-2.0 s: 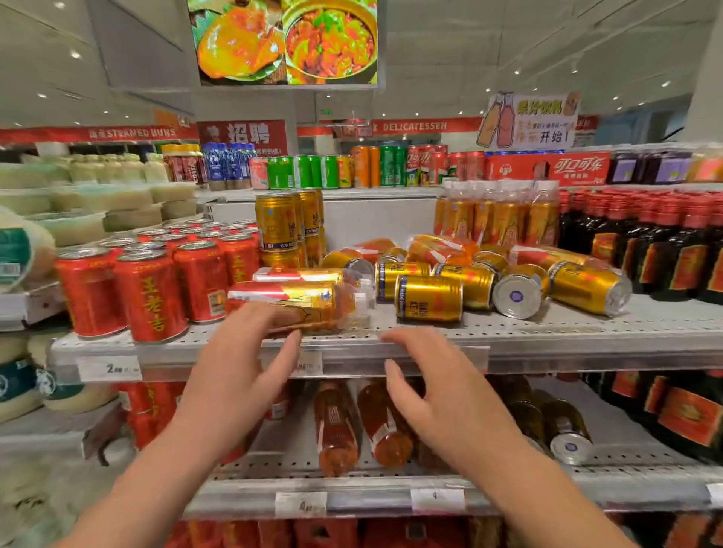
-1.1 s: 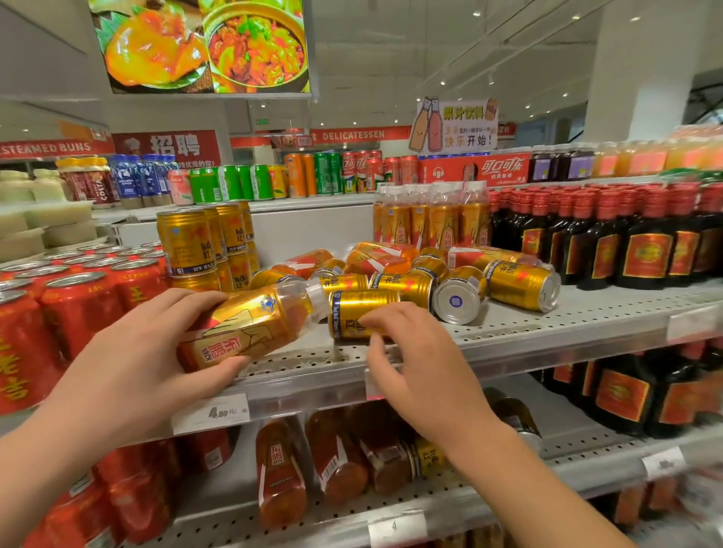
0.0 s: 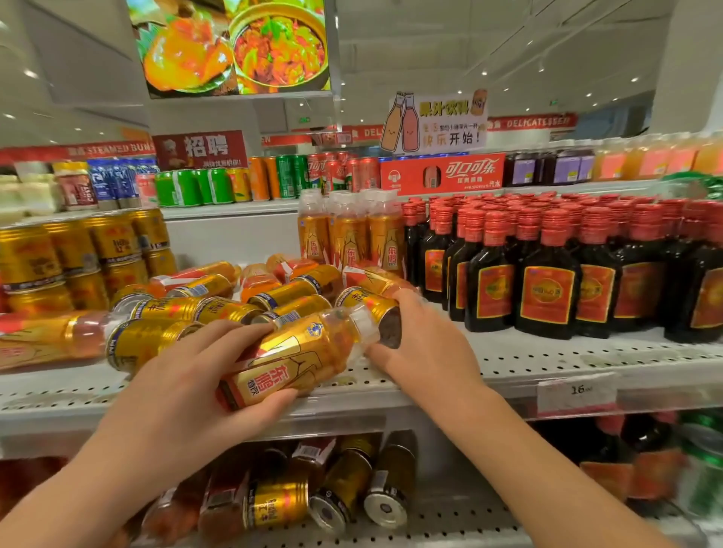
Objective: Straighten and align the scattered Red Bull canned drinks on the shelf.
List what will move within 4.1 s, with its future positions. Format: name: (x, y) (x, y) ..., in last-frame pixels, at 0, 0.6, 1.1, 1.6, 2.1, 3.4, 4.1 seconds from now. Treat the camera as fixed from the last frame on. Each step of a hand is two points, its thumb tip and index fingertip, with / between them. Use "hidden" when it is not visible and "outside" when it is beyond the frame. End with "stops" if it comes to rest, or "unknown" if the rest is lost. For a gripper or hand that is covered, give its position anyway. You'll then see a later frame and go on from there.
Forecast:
orange energy drink bottle: (296, 356) (390, 343) (376, 334) (399, 331) stops
orange energy drink bottle: (51, 339) (51, 339) (51, 339) (51, 339) outside outside (236, 304)
gold Red Bull can: (371, 316) (470, 246) (404, 274) (116, 326) outside (14, 355) (34, 339)
left hand: (295, 405)/(278, 337) (392, 375)/(377, 312) (368, 350)/(354, 292) outside outside/(1, 307) outside (181, 355)/(221, 267)
right hand: (357, 337)/(389, 300) (465, 276)/(506, 220) (402, 314)/(435, 245) (89, 374)/(130, 290) outside outside/(16, 330) (332, 326)/(322, 309)

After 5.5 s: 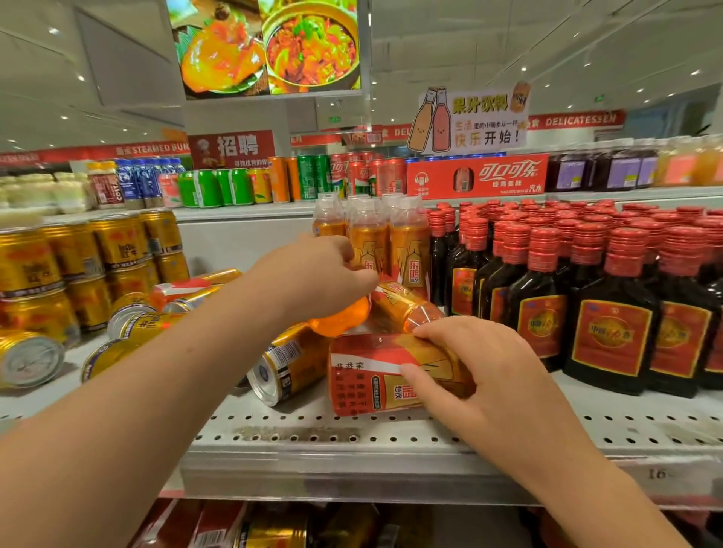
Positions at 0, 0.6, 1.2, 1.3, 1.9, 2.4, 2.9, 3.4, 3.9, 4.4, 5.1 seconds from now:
orange energy drink bottle: (401, 371) (401, 371) (439, 370) stops
orange energy drink bottle: (342, 313) (381, 320) (347, 298) stops
gold Red Bull can: (119, 357) (119, 357) (119, 357) (119, 357) (120, 375) outside outside outside outside stops
gold Red Bull can: (156, 330) (156, 330) (156, 330) (156, 330) (156, 330) (152, 336) (189, 333) (114, 343) (84, 353) (86, 338) (86, 338)
gold Red Bull can: (214, 347) (214, 347) (214, 347) (214, 347) (214, 347) (214, 347) (214, 347) (214, 347) (214, 347) (214, 347) (178, 365)
gold Red Bull can: (288, 364) (288, 364) (288, 364) (288, 364) (288, 364) (288, 364) (288, 364) (288, 364) (288, 364) (288, 364) (269, 365)
left hand: (376, 267)/(354, 254) (382, 289)/(367, 269) (205, 331)/(209, 326) (175, 346)/(177, 333) (91, 410)/(119, 336) outside outside outside outside (61, 401)/(92, 322) (173, 402)/(187, 322)
right hand: (406, 370)/(407, 337) (404, 390)/(410, 337) (332, 368)/(332, 329) (284, 378)/(285, 336) (86, 356)/(109, 328) (79, 350)/(109, 303) (127, 356)/(154, 305) (36, 372)/(73, 312) outside/(44, 306) (172, 358)/(198, 311) (245, 375)/(274, 316)

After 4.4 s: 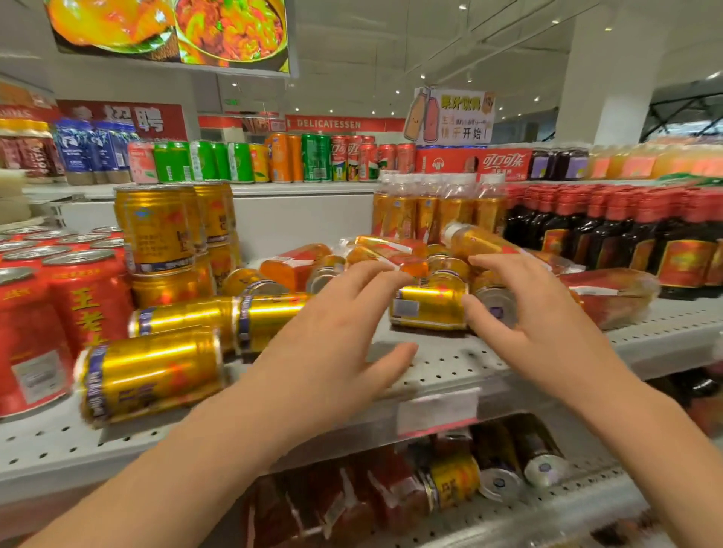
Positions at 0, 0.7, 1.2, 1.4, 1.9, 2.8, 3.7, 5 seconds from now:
gold Red Bull can: (430, 305) (431, 313) (347, 337) (335, 335) (299, 345) (295, 341) stops
gold Red Bull can: (494, 299) (477, 310) (469, 311) (441, 313) (358, 313) (360, 304) stops
orange energy drink bottle: (296, 266) (296, 266) (296, 266) (296, 266) (296, 266) (296, 266) (307, 230) (470, 322)
left hand: (423, 340)/(419, 267) (449, 343)/(432, 273) (375, 366)/(355, 301) (362, 359)/(335, 301) (300, 380)/(298, 306) (330, 244)/(315, 222) (325, 232)/(295, 217) (524, 334)/(480, 282)
right hand: (464, 299)/(464, 258) (486, 315)/(486, 265) (470, 307)/(462, 269) (435, 312)/(428, 269) (343, 309)/(339, 282) (354, 246)/(344, 231) (336, 248)/(347, 277) (548, 295)/(520, 275)

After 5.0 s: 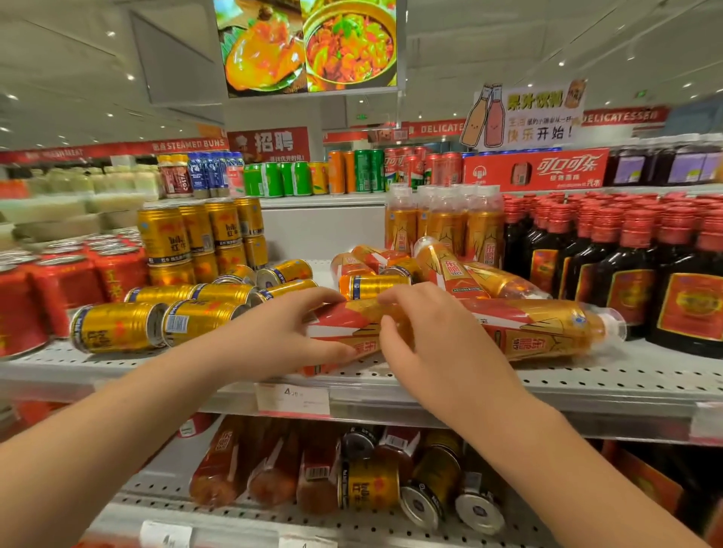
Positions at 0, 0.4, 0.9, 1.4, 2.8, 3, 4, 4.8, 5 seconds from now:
gold Red Bull can: (375, 287) (375, 287) (367, 288) (371, 298) (289, 243) (275, 246) (269, 263) stops
orange energy drink bottle: (351, 269) (351, 269) (351, 269) (357, 282) (244, 180) (243, 183) (265, 203) (340, 281) (348, 292)
left hand: (361, 347)/(356, 295) (356, 322)/(347, 281) (338, 272)/(357, 244) (335, 295)/(372, 261) (254, 196)/(237, 172) (253, 196)/(232, 169) (287, 197)/(270, 183) (362, 259)/(344, 271) (364, 269)/(343, 278)
right hand: (382, 313)/(373, 292) (377, 296)/(373, 277) (344, 271)/(362, 266) (340, 286)/(365, 261) (268, 231)/(277, 220) (254, 235)/(266, 228) (304, 226)/(315, 226) (381, 253)/(390, 240) (376, 273)/(389, 246)

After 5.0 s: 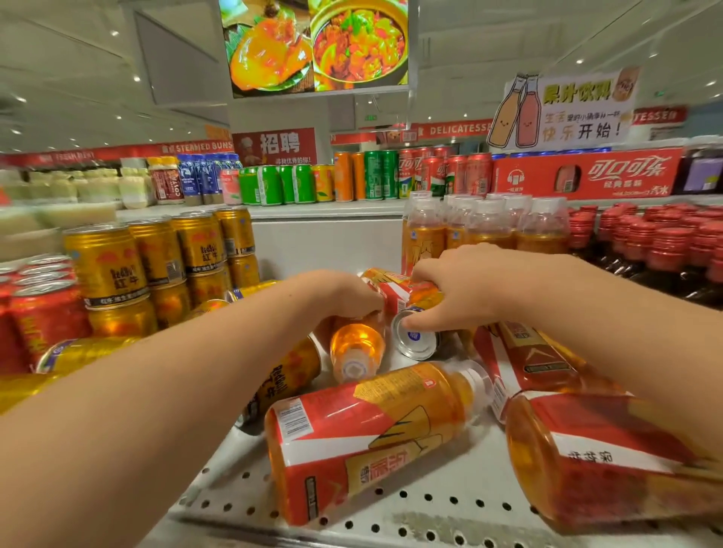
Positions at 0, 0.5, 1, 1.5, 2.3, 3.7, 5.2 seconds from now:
orange energy drink bottle: (522, 356) (516, 358) (514, 360) (496, 359) (502, 335) stops
gold Red Bull can: (43, 418) (43, 418) (43, 418) (43, 418) (43, 418) (72, 413) (37, 421)
orange energy drink bottle: (357, 341) (344, 326) stops
gold Red Bull can: (418, 330) (418, 330) (423, 324) (404, 297) (248, 273) outside outside
left hand: (378, 308)/(350, 319) (408, 328)/(414, 282) (425, 348)/(451, 285) (414, 315)/(411, 272) (272, 291)/(258, 217) outside outside
right hand: (396, 323)/(412, 279) (394, 344)/(411, 286) (450, 335)/(471, 272) (443, 343)/(463, 296) (339, 281)/(369, 259) outside/(12, 369) outside/(7, 452)

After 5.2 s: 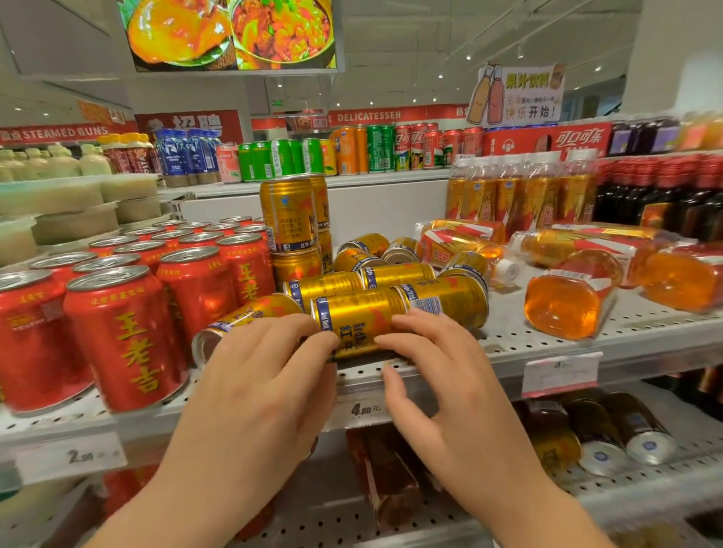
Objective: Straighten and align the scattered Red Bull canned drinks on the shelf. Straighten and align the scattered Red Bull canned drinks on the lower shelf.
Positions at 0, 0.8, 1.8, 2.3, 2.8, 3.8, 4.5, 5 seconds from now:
gold Red Bull can: (595, 437) (595, 437) (595, 437) (598, 433) (601, 437) (445, 473) (317, 482) (309, 494)
gold Red Bull can: (638, 427) (638, 427) (638, 427) (642, 426) (648, 427) (578, 438) (369, 511) (349, 502)
left hand: (323, 362)/(324, 342) (444, 471)/(446, 452) (635, 444)/(581, 408) (640, 456)/(584, 415) (641, 452)/(584, 414) (495, 486)/(435, 462) (329, 523)/(298, 472) (299, 531)/(292, 504)
right hand: (385, 373)/(376, 337) (618, 455)/(591, 422) (676, 449)/(658, 389) (660, 457)/(621, 388) (667, 456)/(628, 393) (615, 477)/(548, 386) outside/(369, 453) outside/(362, 478)

